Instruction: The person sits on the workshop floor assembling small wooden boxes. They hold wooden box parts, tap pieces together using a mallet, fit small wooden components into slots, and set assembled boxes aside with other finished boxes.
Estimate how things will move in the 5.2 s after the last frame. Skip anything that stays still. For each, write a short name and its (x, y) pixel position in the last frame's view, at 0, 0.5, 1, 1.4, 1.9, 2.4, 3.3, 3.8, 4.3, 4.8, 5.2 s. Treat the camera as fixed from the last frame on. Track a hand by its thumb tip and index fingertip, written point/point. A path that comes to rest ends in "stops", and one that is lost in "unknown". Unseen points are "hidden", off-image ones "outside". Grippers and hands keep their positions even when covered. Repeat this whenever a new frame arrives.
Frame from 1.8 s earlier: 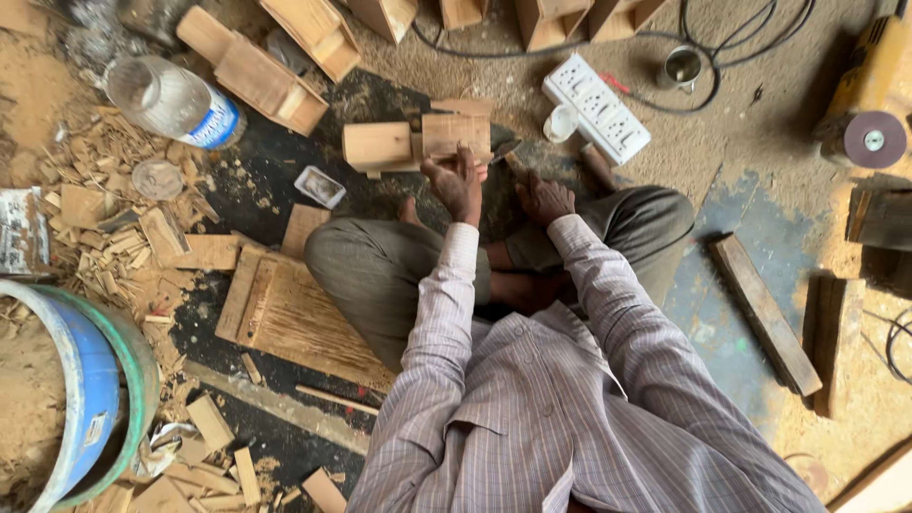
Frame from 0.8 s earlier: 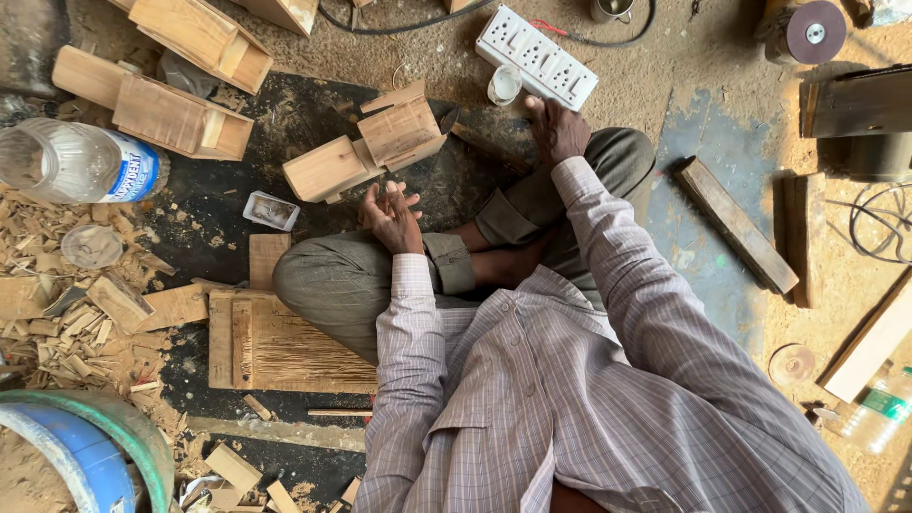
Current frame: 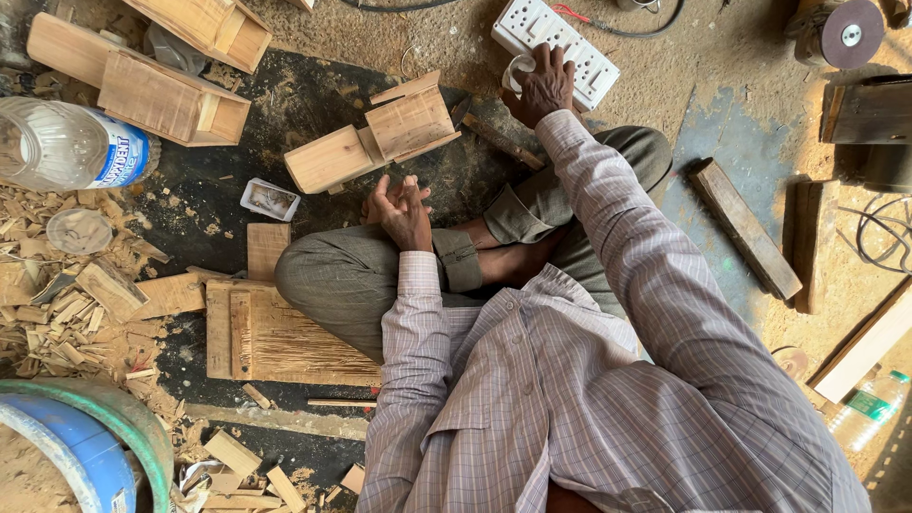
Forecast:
flat rectangular wooden panel: (409, 123) (409, 123) (409, 123) (409, 123) (412, 123) (402, 123) (443, 179) (447, 188) (447, 194) (450, 203) (448, 204)
left hand: (408, 174)/(385, 169) (411, 174)/(386, 168) (412, 174)/(387, 169) (383, 141)/(351, 140) (382, 97)/(382, 119) (371, 123)/(375, 127) (427, 217)/(410, 200) (431, 227)/(412, 212) (435, 233)/(413, 219) (436, 239)/(415, 227) (430, 241)/(410, 230)
right hand: (491, 85)/(507, 60) (492, 97)/(507, 63) (516, 89)/(516, 64) (470, 116)/(497, 60) (426, 134)/(468, 59) (436, 152)/(482, 62) (461, 219)/(466, 160) (476, 203)/(491, 147) (459, 269)/(461, 188) (471, 244)/(484, 164) (484, 207)/(501, 150)

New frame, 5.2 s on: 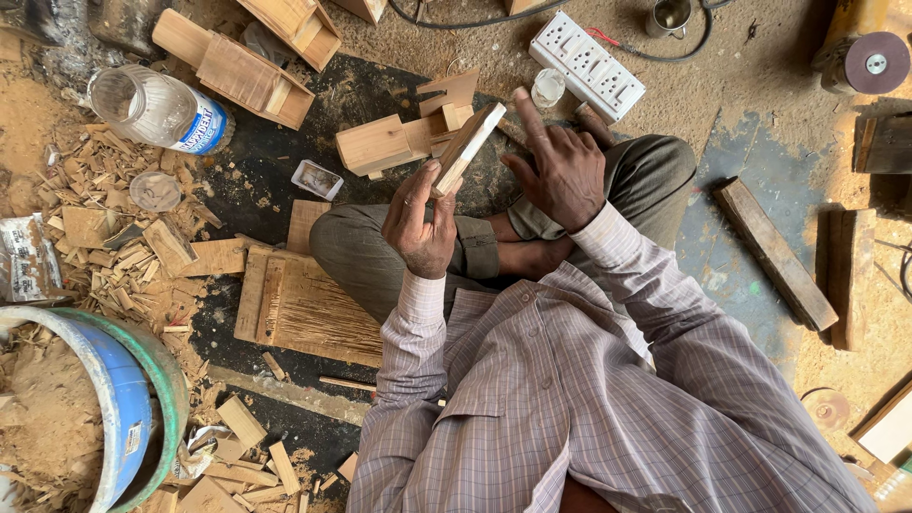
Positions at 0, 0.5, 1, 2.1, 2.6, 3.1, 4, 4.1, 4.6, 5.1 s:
flat rectangular wooden panel: (467, 147) (468, 147) (466, 145) (441, 153) (444, 153) (448, 152) (455, 155) (456, 156) (448, 160) (437, 161)
left hand: (449, 184)/(432, 165) (452, 184)/(433, 165) (448, 183)/(430, 164) (409, 186)/(414, 171) (416, 187)/(419, 181) (419, 187)/(419, 179) (426, 187)/(416, 171) (425, 189)/(414, 171) (419, 186)/(413, 166) (410, 184)/(410, 165)
right hand: (501, 163)/(517, 98) (486, 190)/(503, 101) (466, 251)/(459, 155) (471, 233)/(492, 130) (455, 234)/(467, 146) (465, 232)/(467, 141) (495, 160)/(496, 106) (505, 150)/(516, 93) (541, 111)/(558, 77) (537, 96)/(546, 90)

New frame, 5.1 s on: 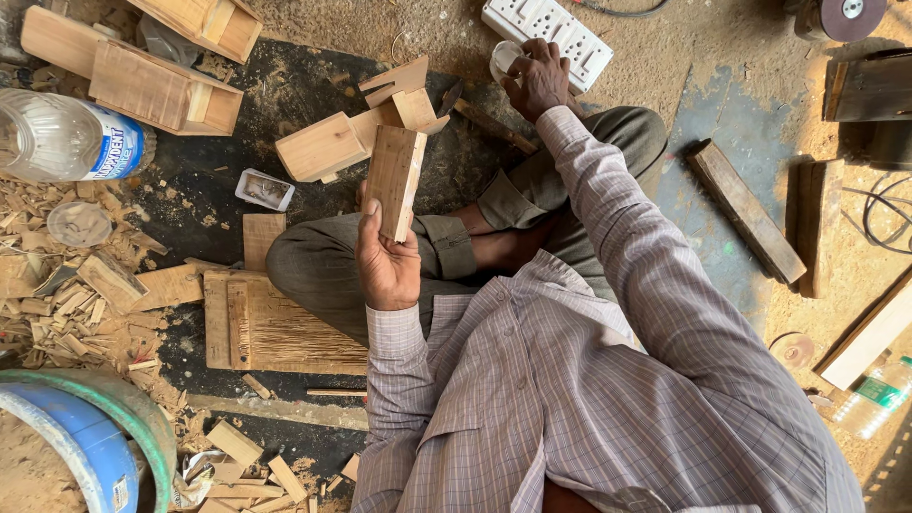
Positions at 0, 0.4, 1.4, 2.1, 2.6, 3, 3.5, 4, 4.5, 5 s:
flat rectangular wooden panel: (395, 181) (398, 181) (419, 181) (427, 183) (431, 183) (431, 181) (431, 181) (428, 179) (376, 157) (400, 108)
small plastic glue cup: (506, 61) (507, 62) (513, 92) stops
left hand: (369, 210)/(366, 183) (371, 209)/(366, 183) (388, 214)/(359, 185) (392, 220)/(361, 191) (397, 219)/(361, 192) (393, 219)/(360, 194) (394, 220)/(357, 195) (392, 220)/(358, 196) (334, 168)/(342, 160) (365, 99)/(374, 109)
right hand: (497, 77)/(506, 70) (497, 81)/(519, 58) (499, 154)/(511, 92) (484, 169)/(462, 156) (468, 190)/(453, 161) (456, 229)/(430, 215) (461, 227)/(429, 221) (464, 243)/(437, 240) (473, 154)/(509, 90) (447, 116)/(475, 59)

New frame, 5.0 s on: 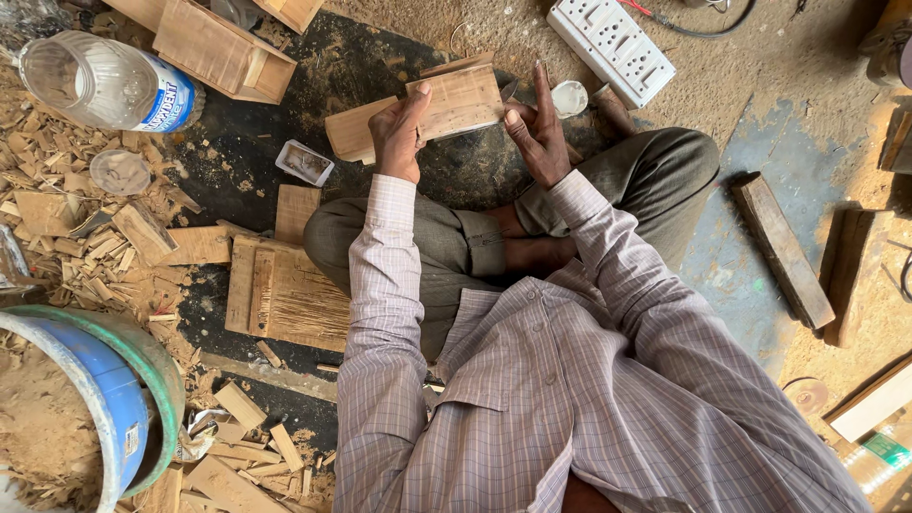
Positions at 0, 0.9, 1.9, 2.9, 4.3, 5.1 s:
flat rectangular wooden panel: (457, 101) (457, 95) (457, 92) (455, 90) (472, 58) (544, 105)
partly assembled wooden box body: (392, 117) (392, 117) (392, 117) (399, 101) (433, 95) (481, 205)
left hand: (424, 88)/(431, 98) (452, 120)/(412, 79) (452, 122)/(406, 72) (448, 121)/(403, 64) (455, 149)/(422, 67) (467, 239)/(448, 160)
right hand: (506, 116)/(542, 62) (498, 103)/(537, 58) (484, 141)/(502, 4) (486, 126)/(488, 20) (483, 111)/outside (579, 138)/(598, 5)

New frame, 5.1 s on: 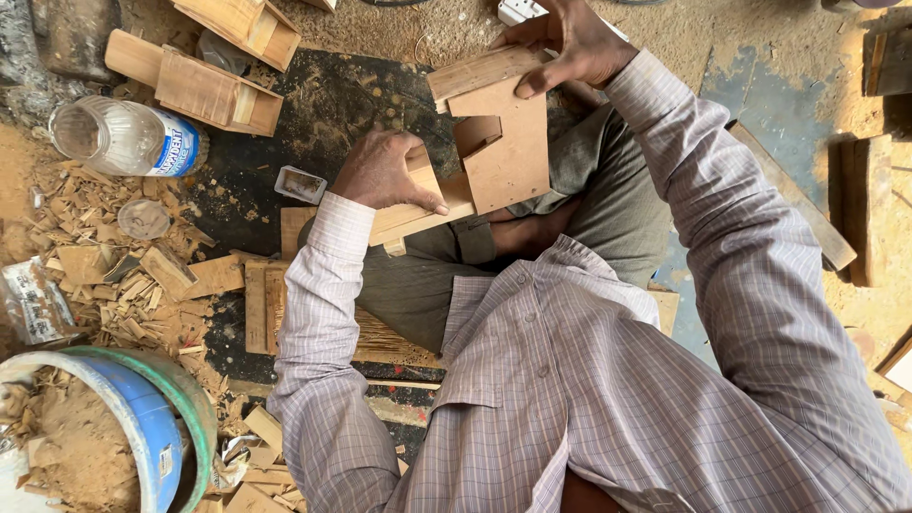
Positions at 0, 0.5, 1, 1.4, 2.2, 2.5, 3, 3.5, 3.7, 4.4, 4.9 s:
flat rectangular wooden panel: (484, 74) (466, 179) (460, 224) (465, 225) (468, 224) (468, 222) (465, 221) (466, 220) (466, 219) (458, 244) (438, 170)
partly assembled wooden box body: (456, 188) (463, 277) (467, 310) (470, 312) (469, 311) (469, 311) (469, 311) (468, 311) (469, 310) (459, 325) (410, 207)
left hand: (441, 215)/(415, 147) (450, 311)/(415, 262) (438, 275)/(406, 239) (426, 254)/(424, 225) (437, 258)/(437, 221) (446, 259)/(447, 235) (445, 260)/(457, 244) (445, 258)/(456, 241) (442, 256)/(447, 235) (457, 301)/(425, 225) (436, 218)/(393, 142)
right hand: (522, 98)/outside (507, 192)/(476, 95) (497, 234)/(466, 151) (502, 239)/(467, 155) (504, 238)/(472, 156) (505, 238)/(471, 156) (503, 238)/(472, 158) (503, 237)/(471, 159) (504, 237)/(470, 160) (506, 260)/(457, 174) (506, 202)/(462, 96)

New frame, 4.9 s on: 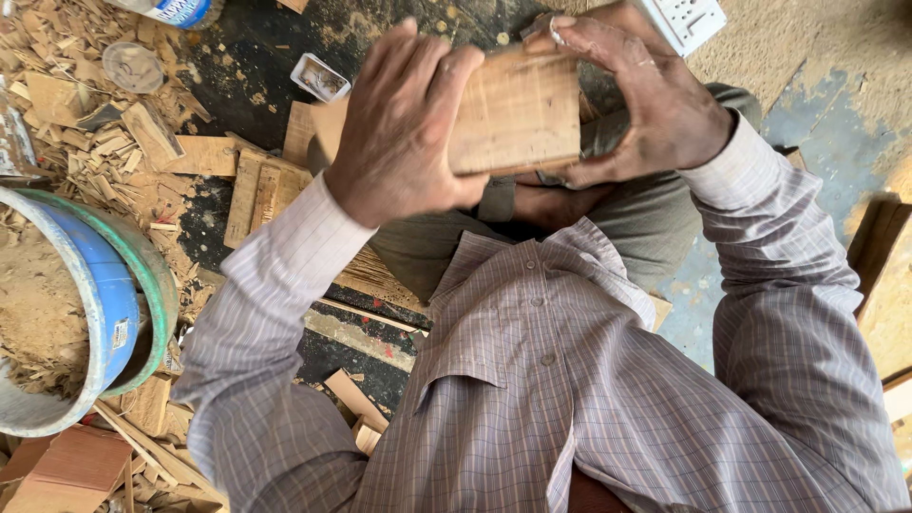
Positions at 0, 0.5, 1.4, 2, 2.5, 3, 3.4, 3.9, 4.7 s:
flat rectangular wooden panel: (506, 111) (497, 38) hidden hidden hidden hidden hidden hidden hidden
partly assembled wooden box body: (449, 143) outside (466, 30) stops
wooden-handled hammer: (580, 99) (580, 99) (580, 99) (591, 14) (573, 42) (572, 32) (575, 33) (582, 34) (558, 117)
left hand: (482, 165)/(467, 62) (478, 20)/outside (478, 67)/(478, 55) (463, 79)/(471, 68) (494, 99)/(506, 64) (502, 92)/(510, 62) (502, 92)/(510, 63) (501, 93)/(510, 63) (466, 83)/(508, 68)
right hand: (564, 170)/(571, 29) (517, 65)/(508, 4) (532, 91)/(561, 22) (576, 62)/(619, 3) (525, 74)/(592, 29) (515, 78)/(581, 19) (515, 77)/(583, 18) (522, 74)/(591, 27) (536, 135)/(534, 130)

